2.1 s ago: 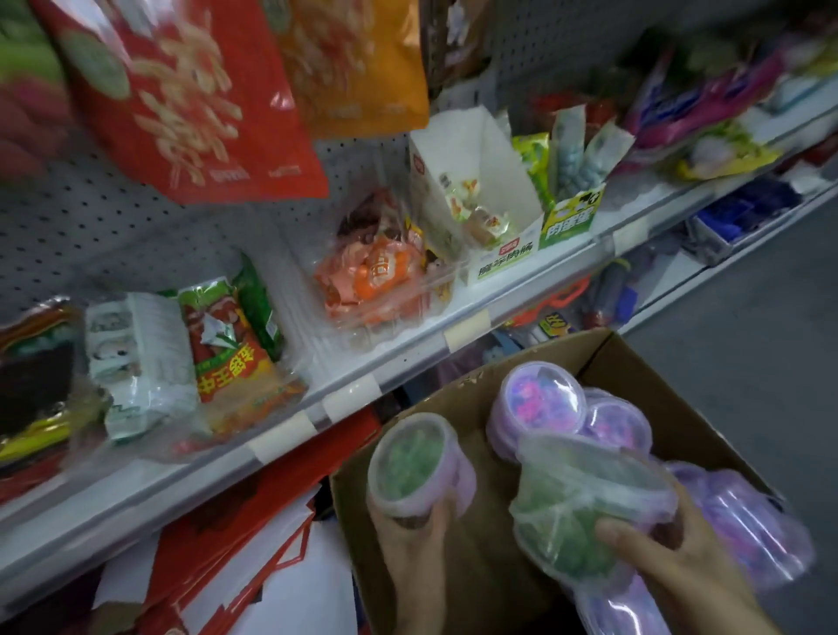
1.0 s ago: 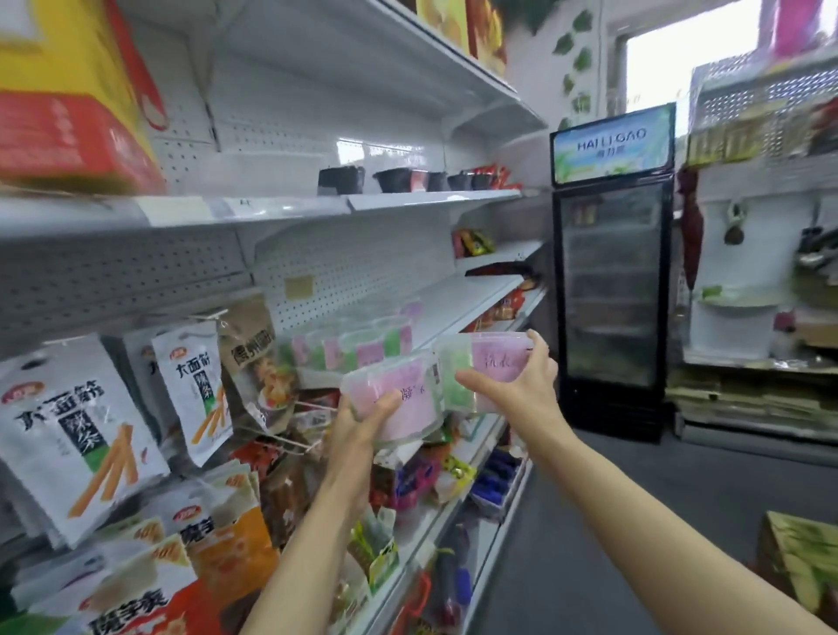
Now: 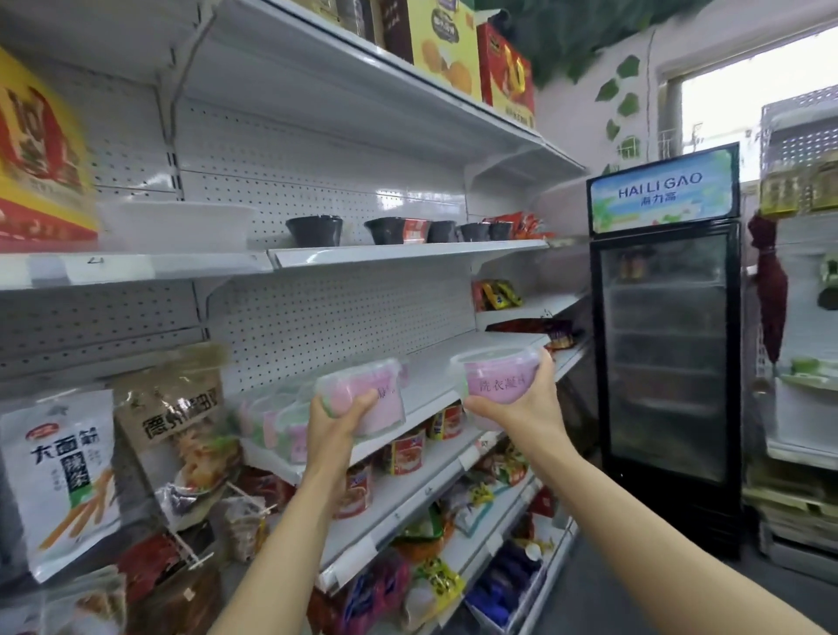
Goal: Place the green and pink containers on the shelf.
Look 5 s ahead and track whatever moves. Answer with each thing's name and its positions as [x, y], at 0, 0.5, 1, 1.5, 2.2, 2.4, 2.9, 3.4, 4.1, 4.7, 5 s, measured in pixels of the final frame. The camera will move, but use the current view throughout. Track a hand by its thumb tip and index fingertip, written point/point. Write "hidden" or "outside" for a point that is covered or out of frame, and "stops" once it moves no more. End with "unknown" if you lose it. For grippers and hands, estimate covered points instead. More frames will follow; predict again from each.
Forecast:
green and pink container: [361, 398] [386, 359] [413, 365] [409, 379] [391, 390] [393, 390] [388, 393] [391, 390] [409, 383] [393, 392] [395, 394]
green and pink container: [500, 382] [467, 346] [462, 346] [442, 368] [420, 377] [421, 376] [422, 376] [430, 364] [426, 367] stops
left hand: [377, 390]/[353, 387] [402, 350]/[376, 348] [428, 359]/[397, 357] [429, 372]/[392, 373] [409, 390]/[377, 382] [411, 391]/[378, 382] [403, 413]/[374, 396] [389, 424]/[400, 418] [411, 372]/[407, 373] [389, 357]/[382, 365] [397, 364]/[386, 372]
right hand: [461, 402]/[516, 352] [443, 358]/[484, 322] [451, 354]/[471, 328] [438, 374]/[448, 350] [416, 386]/[431, 362] [418, 387]/[433, 359] [429, 388]/[441, 360] [432, 380]/[420, 369] [434, 385]/[411, 372] [407, 403]/[405, 376] [405, 405]/[410, 383]

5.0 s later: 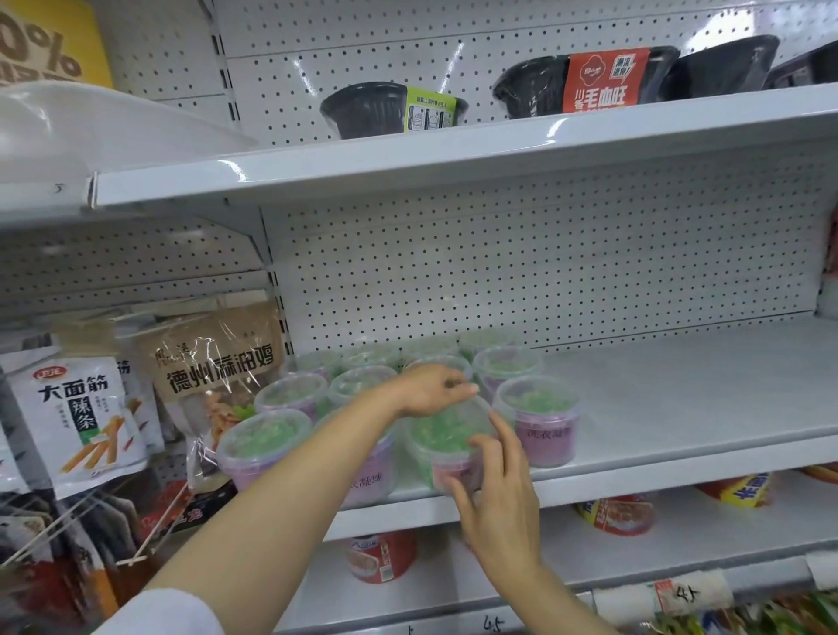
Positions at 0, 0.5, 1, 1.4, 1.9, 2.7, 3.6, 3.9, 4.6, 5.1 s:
left hand: [473, 387]/[463, 390] [477, 429]/[448, 384] [441, 454]/[444, 386] [376, 472]/[384, 402] [420, 454]/[411, 382] [437, 438]/[444, 401] [435, 438]/[445, 403] [383, 477]/[403, 390] [363, 471]/[375, 400] [358, 467]/[367, 349]
right hand: [443, 478]/[465, 442] [514, 424]/[538, 378] [532, 437]/[540, 393] [531, 436]/[535, 394] [535, 440]/[534, 396] [542, 437]/[538, 396] [543, 434]/[539, 397] [545, 440]/[541, 401] [542, 438]/[537, 400] [476, 439]/[506, 347]

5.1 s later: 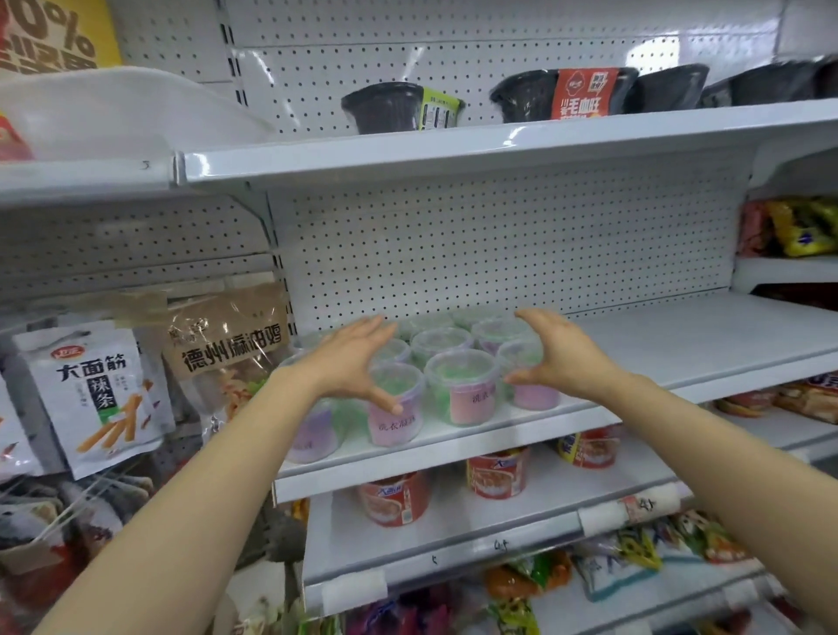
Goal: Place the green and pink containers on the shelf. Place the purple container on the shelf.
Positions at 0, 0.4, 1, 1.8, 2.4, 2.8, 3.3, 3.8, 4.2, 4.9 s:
left hand: [404, 411]/[397, 316] [293, 429]/[321, 281] [56, 552]/[106, 332] outside outside outside outside outside outside outside
right hand: [499, 381]/[516, 309] [433, 399]/[486, 279] outside/[269, 377] outside outside outside outside outside outside outside

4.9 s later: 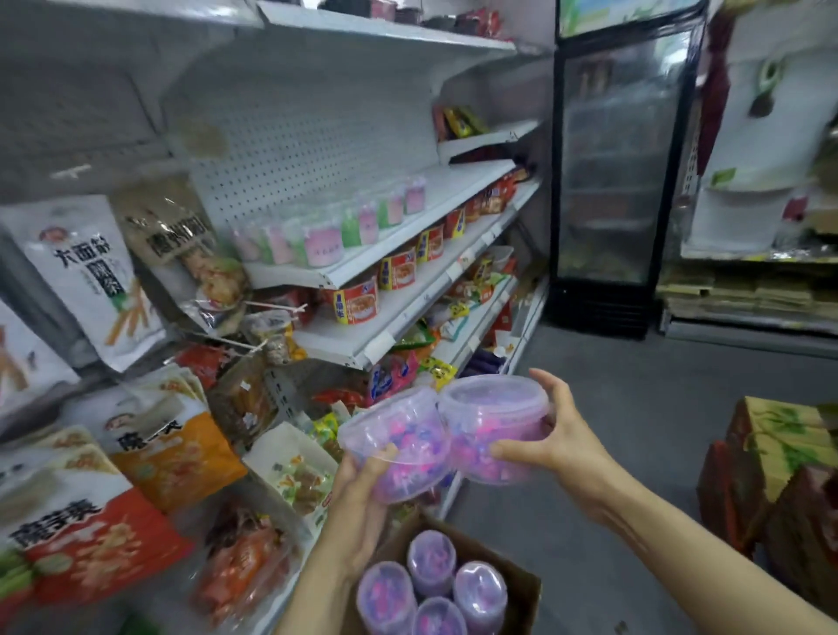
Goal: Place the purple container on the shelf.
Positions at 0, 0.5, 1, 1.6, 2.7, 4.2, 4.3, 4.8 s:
purple container: [398, 445] [449, 330] [434, 270] [456, 206] [528, 163] [412, 180] [406, 185] [416, 175]
purple container: [494, 427] [575, 315] [552, 247] [537, 191] [580, 165] [438, 167] [433, 170] [423, 176]
left hand: [411, 464]/[398, 423] [438, 312]/[425, 319] [412, 254]/[452, 289] [427, 207]/[457, 196] [534, 150]/[504, 149] [427, 170]/[389, 180] [420, 176]/[388, 184] [421, 173]/[403, 151]
right hand: [492, 459]/[522, 370] [592, 312]/[582, 270] [571, 252]/[545, 208] [562, 160]/[523, 166] [597, 141]/[572, 152] [450, 161]/[436, 164] [442, 168]/[431, 168] [433, 178]/[420, 164]

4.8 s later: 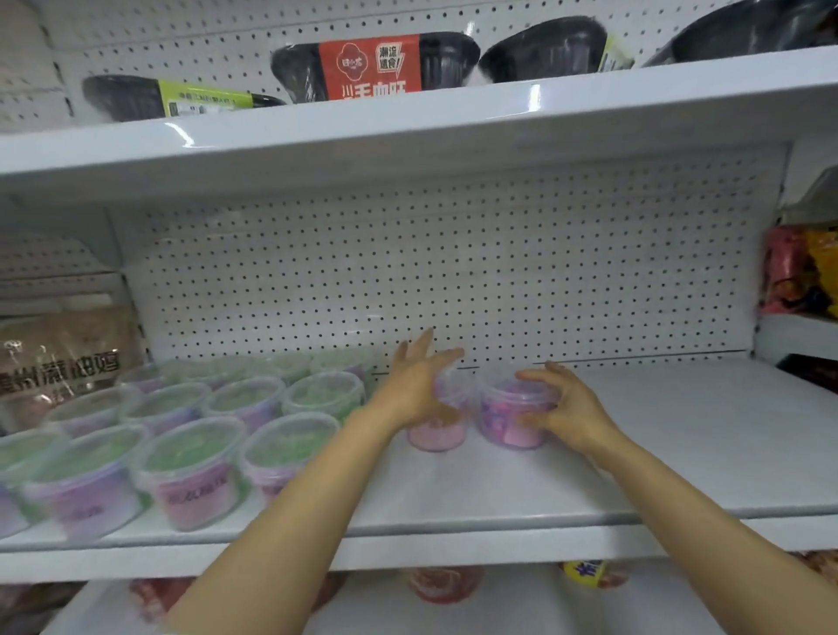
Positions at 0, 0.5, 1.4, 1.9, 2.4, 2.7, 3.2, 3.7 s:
purple container: [441, 411] [415, 391] [421, 381] [417, 372] [411, 373] stops
purple container: [516, 407] [504, 398] [499, 387] [486, 376] [477, 374] stops
left hand: [458, 413]/[457, 345] [394, 386]/[423, 344] [408, 383]/[416, 351] [407, 380]/[398, 357] [403, 374]/[405, 349] stops
right hand: [524, 427]/[518, 379] [507, 414]/[508, 371] [506, 401]/[502, 361] [494, 391]/[490, 354] [486, 383]/[485, 354] [484, 379]/[484, 351] [486, 374]/[473, 357] [484, 371]/[468, 356]

